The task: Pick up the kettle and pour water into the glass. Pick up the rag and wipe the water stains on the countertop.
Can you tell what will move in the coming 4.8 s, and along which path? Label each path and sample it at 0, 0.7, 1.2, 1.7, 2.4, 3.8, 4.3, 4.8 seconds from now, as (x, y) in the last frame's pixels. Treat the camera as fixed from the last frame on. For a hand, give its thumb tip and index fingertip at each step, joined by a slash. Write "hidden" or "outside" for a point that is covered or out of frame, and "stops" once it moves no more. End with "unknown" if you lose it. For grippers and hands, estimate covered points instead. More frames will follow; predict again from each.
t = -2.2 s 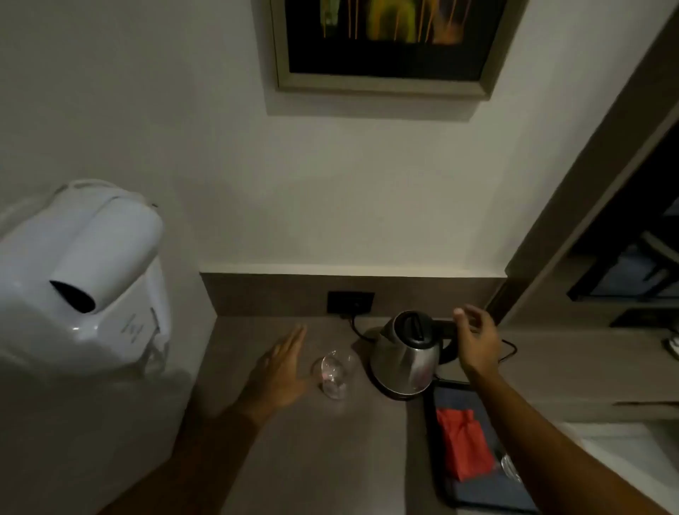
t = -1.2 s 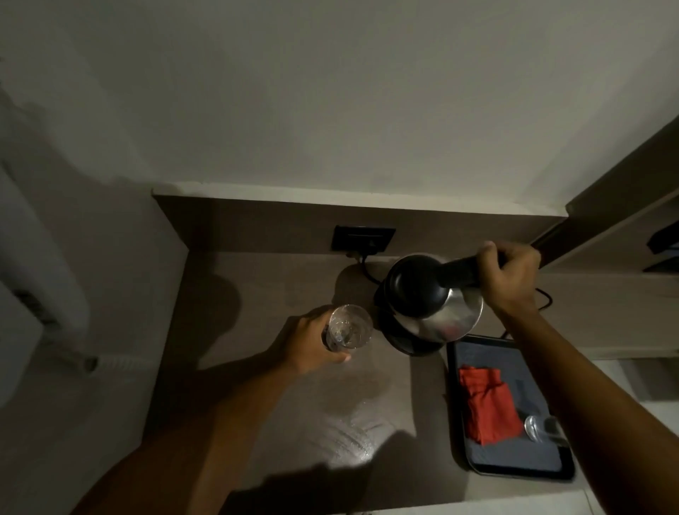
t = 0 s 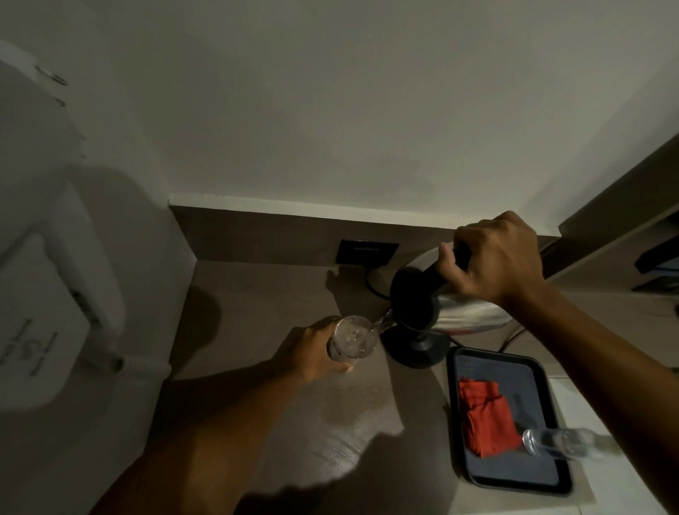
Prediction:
stainless steel electric kettle: (451, 297) (455, 291) (443, 303) (432, 314) stops
red rag: (488, 417) (488, 417) (488, 417) (488, 417) (488, 417) (480, 392) (391, 375) (352, 418)
left hand: (356, 369)/(346, 320) (355, 369)/(345, 320) (356, 369)/(346, 320) (354, 369)/(346, 318) (356, 371)/(346, 317) (308, 378)/(289, 332) (263, 395)/(266, 371) (259, 402)/(261, 376)
right hand: (445, 236)/(470, 260) (435, 232)/(471, 254) (443, 243)/(462, 269) (489, 271)/(482, 293) (505, 281)/(488, 298) (478, 421)/(495, 402) (374, 390)/(397, 376) (363, 426)/(358, 419)

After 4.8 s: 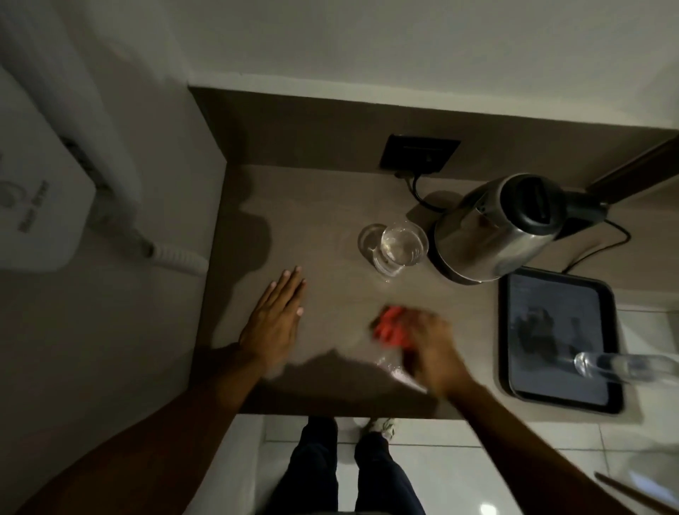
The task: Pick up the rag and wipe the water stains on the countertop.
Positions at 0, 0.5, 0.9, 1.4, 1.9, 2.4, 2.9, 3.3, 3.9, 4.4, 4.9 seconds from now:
red rag: (394, 327) (351, 372) (314, 375) (373, 358) (424, 287) (334, 276) (450, 311) (309, 390) (313, 401) (353, 389) (410, 346)
left hand: (299, 305)/(300, 282) (299, 311)/(300, 285) (303, 312)/(302, 286) (307, 313)/(300, 283) (305, 303)/(301, 277) (300, 307)/(299, 285) (310, 312)/(299, 284) (316, 319)/(300, 287) stops
right hand: (405, 335)/(399, 328) (371, 364)/(356, 352) (317, 437)/(321, 378) (364, 392)/(371, 367) (406, 321)/(430, 300) (333, 306)/(346, 267) (449, 339)/(454, 311) (314, 396)/(302, 383) (317, 404)/(303, 391) (361, 391)/(340, 385) (416, 364)/(413, 353)

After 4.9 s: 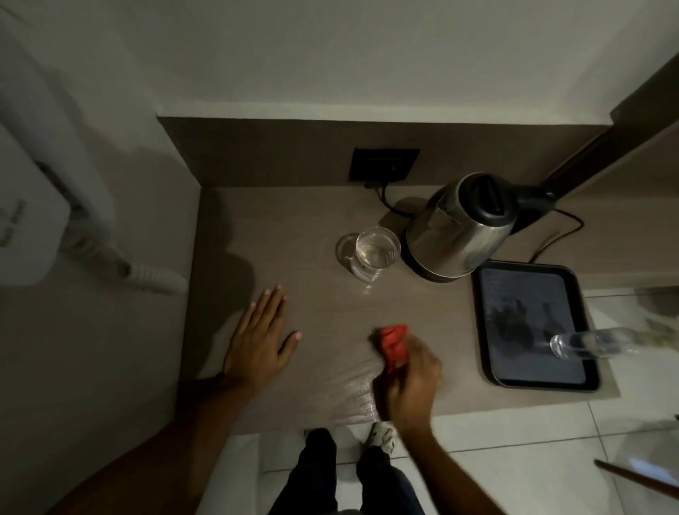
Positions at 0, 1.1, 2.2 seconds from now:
red rag: (394, 346) (429, 340) (313, 435)
right hand: (402, 365)/(399, 354) (438, 342)/(432, 330) (347, 407)/(334, 394)

